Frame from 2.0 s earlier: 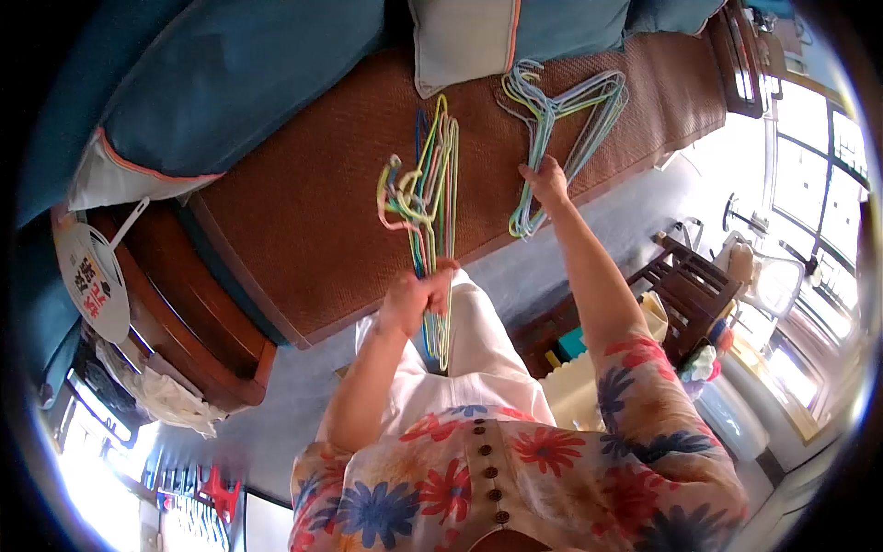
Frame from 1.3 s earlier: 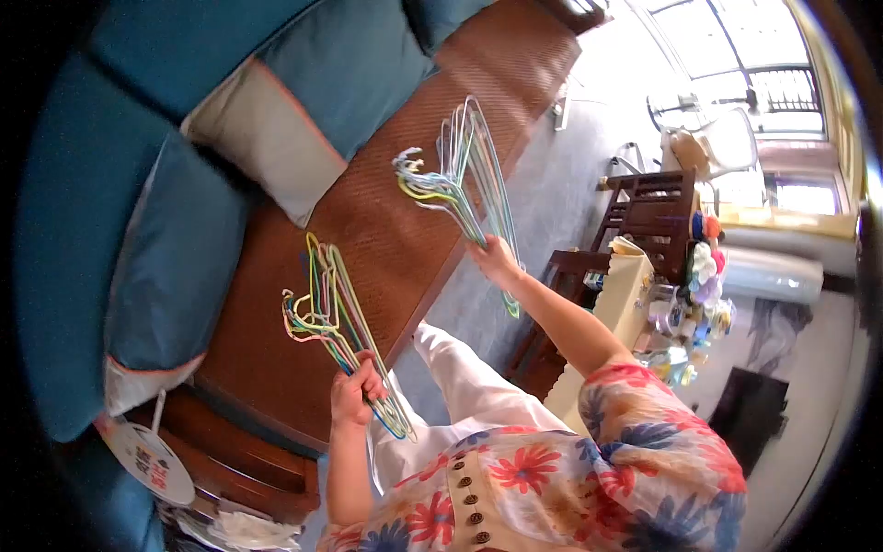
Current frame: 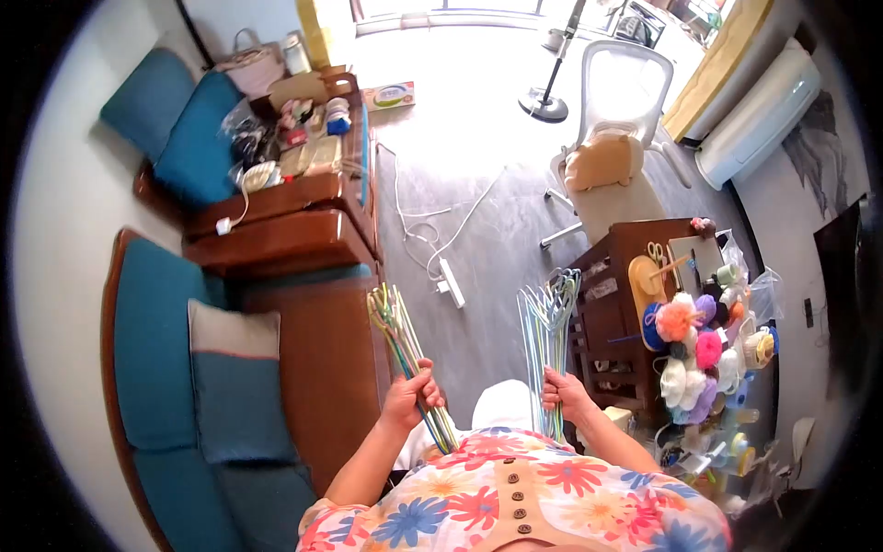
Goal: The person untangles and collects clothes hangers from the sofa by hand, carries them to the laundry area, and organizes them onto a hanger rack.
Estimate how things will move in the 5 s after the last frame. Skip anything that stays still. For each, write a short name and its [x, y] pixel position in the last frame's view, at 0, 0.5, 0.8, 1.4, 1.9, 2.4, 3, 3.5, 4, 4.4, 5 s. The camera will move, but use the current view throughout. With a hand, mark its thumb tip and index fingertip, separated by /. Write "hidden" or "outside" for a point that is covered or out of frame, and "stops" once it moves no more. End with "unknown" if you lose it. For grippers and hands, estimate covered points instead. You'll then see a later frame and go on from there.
bunch of light blue hangers: [549, 338] [547, 156] [518, 104] [529, 85] [527, 38] [543, 23] [573, 13] [615, 7] outside [664, 8] [657, 5]
bunch of multicolored hangers: [410, 362] [451, 157] [430, 83] [440, 13] outside outside outside outside outside outside outside
left hand: [427, 371]/[430, 364] [457, 162]/[458, 157] [437, 88]/[439, 84] [446, 15]/[446, 16] outside outside outside outside outside outside outside
right hand: [547, 369]/[554, 382] [550, 160]/[559, 169] [523, 107]/[534, 113] [520, 80]/[525, 79] [523, 35]/[526, 33] [536, 18]/[536, 17] [568, 8]/[569, 9] [609, 2]/[608, 1] outside [658, 7]/[659, 8] outside

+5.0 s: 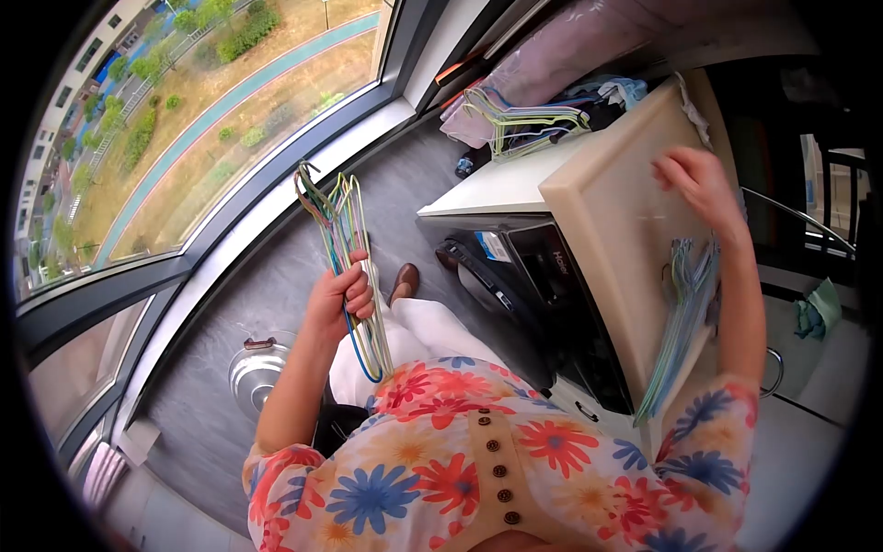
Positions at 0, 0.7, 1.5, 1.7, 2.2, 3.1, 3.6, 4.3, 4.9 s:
bunch of multicolored hangers: [348, 262] [307, 217] [318, 200] [339, 184] [379, 199] [431, 225] [402, 197] [332, 184] [313, 224]
thin pale blue hanger: hidden [510, 144] [512, 136] [532, 153] [667, 204] [690, 214] stops
single pale green hanger: hidden hidden hidden hidden hidden hidden [446, 204] [450, 135] [492, 120]
dark blue hanger: hidden hidden hidden hidden hidden [426, 242] [393, 216] [329, 211] [316, 254]
left hand: [355, 264]/[364, 256] [313, 226]/[323, 215] [320, 210]/[332, 199] [338, 194]/[352, 186] [387, 198]/[402, 191] [453, 236]/[463, 239] [428, 198]/[436, 207] [343, 174]/[355, 184] [308, 215]/[322, 213]
right hand: [663, 161]/[662, 174] [543, 141]/[542, 139] [565, 134]/[568, 134] [568, 114]/[572, 121] [698, 246]/[689, 242] [490, 241]/[488, 235] [461, 235]/[454, 235] [471, 131]/[471, 132] [519, 124]/[526, 135]

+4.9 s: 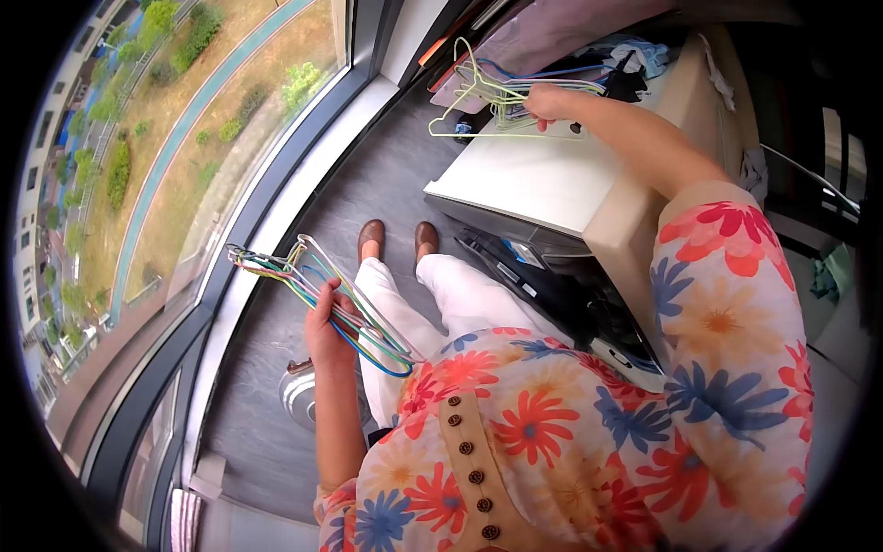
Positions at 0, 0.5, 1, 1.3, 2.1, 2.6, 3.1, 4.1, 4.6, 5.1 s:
bunch of multicolored hangers: [331, 297] [332, 293] [329, 290] [330, 288] [344, 250] [356, 235] [359, 234] [448, 251] [447, 251] [463, 249]
thin pale blue hanger: [722, 203] [722, 203] [722, 203] [722, 203] [722, 203] [722, 203] [722, 203] [722, 203] [742, 241] hidden
bunch of pale green hangers: [513, 110] [523, 107] [521, 117] [516, 121] [528, 130] [508, 146] [661, 117] [738, 312] [730, 328] [730, 328]
dark blue hanger: [345, 328] [345, 323] [340, 319] [341, 318] hidden hidden hidden hidden [453, 288] hidden
left hand: [322, 288]/[336, 280] [321, 284]/[336, 275] [318, 281]/[332, 273] [319, 279]/[333, 272] [334, 236]/[354, 235] [353, 219]/[370, 223] [368, 216]/[382, 226] [463, 229]/[473, 238] [471, 205]/[485, 218] [485, 232]/[493, 229]
right hand: [529, 109]/[539, 120] [554, 95]/[553, 94] [552, 101]/[551, 101] [556, 112]/[557, 112] [593, 130]/[587, 129] [567, 155]/[569, 160] [745, 224]/[730, 237] [742, 315]/[731, 330] [764, 295]/[756, 290] [497, 294]/[494, 300]

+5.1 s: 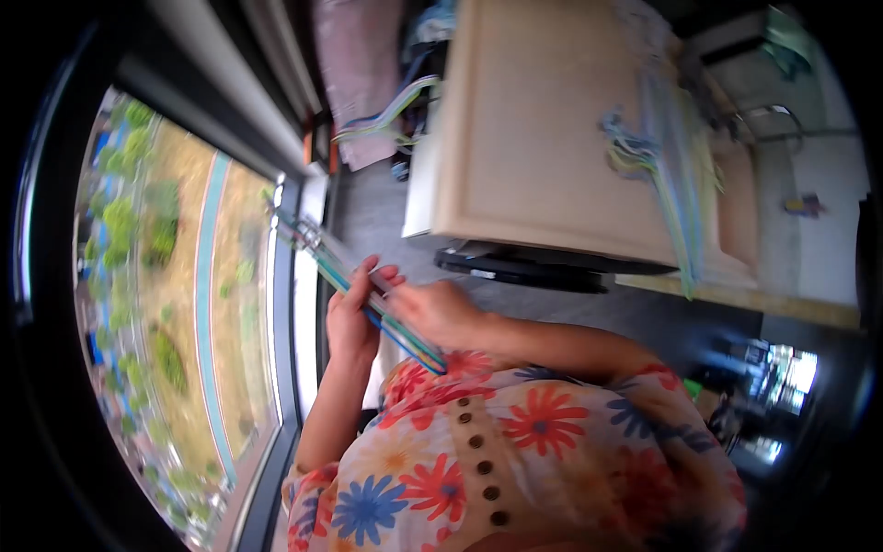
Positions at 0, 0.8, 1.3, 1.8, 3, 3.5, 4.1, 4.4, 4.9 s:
bunch of light blue hangers: [662, 166] [664, 153] [750, 244] [668, 386] [512, 388] [453, 352] [392, 311] [364, 276] [374, 166]
bunch of multicolored hangers: [359, 287] [392, 199] [584, 84] [580, 112] stops
dark blue hanger: hidden hidden [588, 84] [577, 112] stops
yellow-green hanger: hidden hidden [587, 79] [573, 109] stops
left hand: [360, 270]/[376, 260] [417, 213]/[428, 213] [590, 119]/[579, 114] [645, 262]/[676, 255] [503, 395]/[513, 375] [486, 373]/[495, 331] [424, 330]/[428, 313] [384, 287]/[391, 268] [404, 161]/[409, 148]
right hand: [394, 303]/[405, 306] [672, 222]/[677, 221] [740, 298]/[734, 311] [665, 394]/[657, 405] [564, 419]/[557, 385] [493, 385]/[471, 348] [418, 332]/[410, 313] [382, 292]/[372, 260] [558, 181]/[555, 165]

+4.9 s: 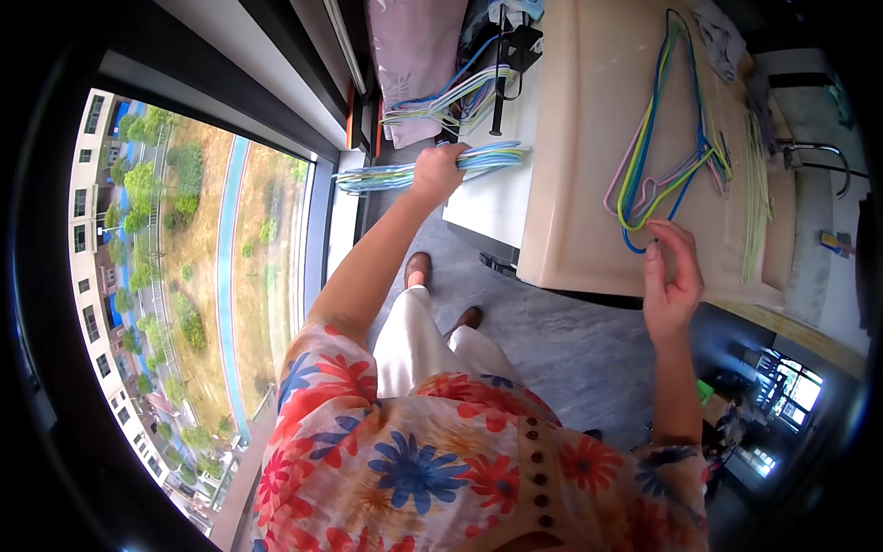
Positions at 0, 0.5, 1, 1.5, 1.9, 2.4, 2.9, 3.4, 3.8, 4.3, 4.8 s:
bunch of light blue hangers: [428, 168] [436, 133] [443, 119] [441, 105] [452, 95] [441, 114] stops
dark blue hanger: [672, 149] [672, 149] [672, 149] [672, 149] [672, 149] [672, 149] [682, 145] [738, 217] [749, 185] [694, 127] [684, 136]
yellow-green hanger: [666, 141] [666, 141] [666, 141] [666, 141] [666, 141] [666, 141] [698, 106] [705, 70] [716, 58] [675, 103] [674, 101]
left hand: [463, 166]/[469, 151] [474, 131]/[471, 118] [482, 136]/[462, 83] [505, 120]/[466, 65] [480, 113]/[462, 64] [655, 116]/[655, 107] [700, 162]/[691, 153] [701, 133]/[695, 124] [723, 150]/[721, 147] [673, 199]/[666, 186] [676, 211]/[690, 179]
right hand: [652, 246]/[654, 229] [647, 241]/[642, 226] [647, 242]/[643, 227] [648, 243]/[643, 228] [647, 244]/[643, 230] [687, 207]/[679, 211] [691, 186]/[684, 195] [755, 249]/[748, 252] [763, 226]/[755, 226] [696, 173]/[684, 180] [747, 248]/[744, 253]

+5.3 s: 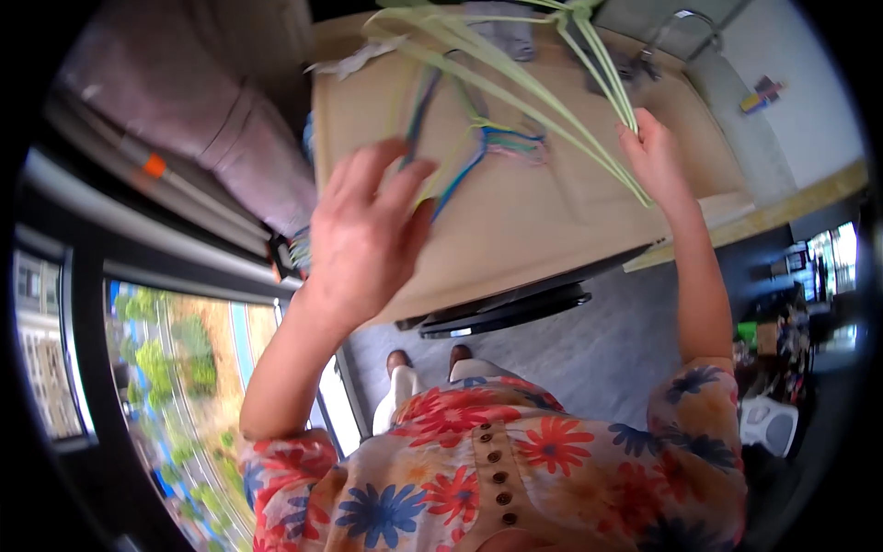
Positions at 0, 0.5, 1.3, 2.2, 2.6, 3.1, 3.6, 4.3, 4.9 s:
bunch of multicolored hangers: [458, 138] [458, 138] [458, 138] [453, 152] [457, 151] [475, 140] [260, 219] [256, 326] [275, 312]
bunch of pale green hangers: [545, 83] [294, 325] [354, 254] [355, 244] stops
dark blue hanger: [458, 149] [458, 149] [458, 149] [453, 154] [457, 152] [475, 141] [249, 211] hidden hidden
yellow-green hanger: [444, 138] [444, 138] [444, 138] [443, 146] [452, 141] [475, 127] [223, 226] hidden hidden
left hand: [417, 201]/[427, 163] [279, 339]/[281, 329] [347, 246]/[345, 246] [304, 241]/[302, 229] [298, 234]/[298, 219] [282, 266]/[284, 248] [316, 284]/[308, 226] [273, 319]/[265, 305] [293, 312]/[290, 306]
right hand: [621, 128]/[631, 134] [299, 311]/[282, 303] [433, 260]/[423, 248] [440, 169]/[460, 194] [449, 176]/[461, 190] [484, 152]/[482, 158] [325, 239]/[321, 223] [260, 300]/[252, 294] [259, 299]/[237, 287]

